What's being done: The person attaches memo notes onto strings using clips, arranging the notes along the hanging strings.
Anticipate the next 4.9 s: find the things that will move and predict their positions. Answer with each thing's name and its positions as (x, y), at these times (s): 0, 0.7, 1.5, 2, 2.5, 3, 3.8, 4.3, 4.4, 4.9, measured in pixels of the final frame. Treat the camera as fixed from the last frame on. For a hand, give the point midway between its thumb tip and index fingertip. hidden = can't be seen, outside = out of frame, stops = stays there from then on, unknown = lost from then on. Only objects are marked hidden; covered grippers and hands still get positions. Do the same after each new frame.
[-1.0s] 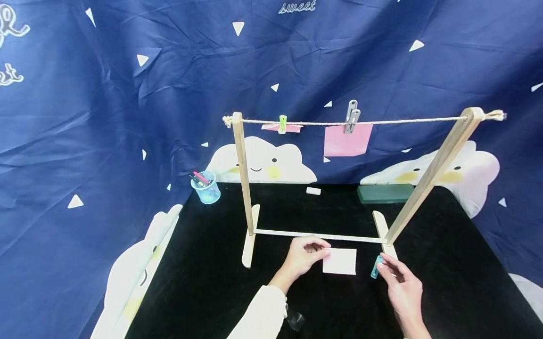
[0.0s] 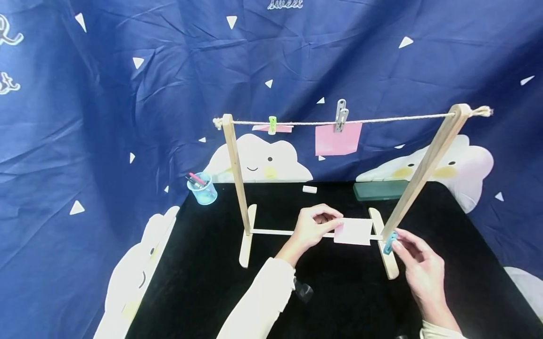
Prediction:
pink memo note: (353, 232) (365, 221) (372, 211) (377, 205) (383, 198) (386, 193) (390, 183) (394, 177) (395, 177) (398, 171)
blue plastic clothespin: (390, 243) (397, 230) (404, 224) (406, 221) (407, 222) (410, 222) (421, 212) (424, 208) (427, 205) (432, 191)
left hand: (348, 219) (361, 208) (368, 198) (372, 193) (378, 185) (381, 181) (386, 169) (388, 164) (389, 164) (390, 159)
right hand: (400, 236) (407, 223) (415, 215) (417, 213) (419, 214) (423, 213) (433, 202) (437, 197) (440, 195) (446, 180)

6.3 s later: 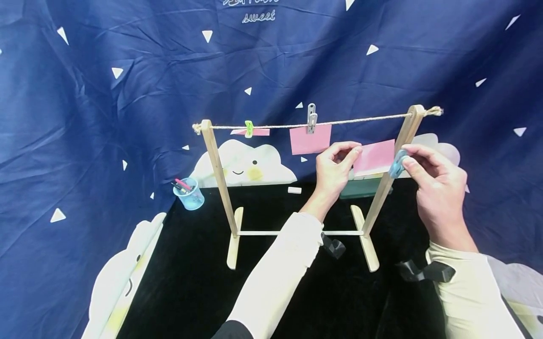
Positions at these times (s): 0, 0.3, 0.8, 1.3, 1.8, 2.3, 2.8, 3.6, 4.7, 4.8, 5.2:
pink memo note: (374, 157) (374, 154) (376, 149) (378, 147) (379, 144) (380, 144) (380, 142) stops
blue plastic clothespin: (399, 164) (398, 159) (399, 150) (400, 140) (400, 129) (397, 117) (396, 111) (388, 105) (382, 111) stops
left hand: (366, 147) (365, 143) (366, 138) (367, 135) (366, 132) (368, 130) (369, 126) stops
right hand: (409, 153) (409, 147) (410, 136) (414, 125) (413, 115) (410, 102) (409, 97) (398, 90) (390, 98) (389, 99) (388, 102)

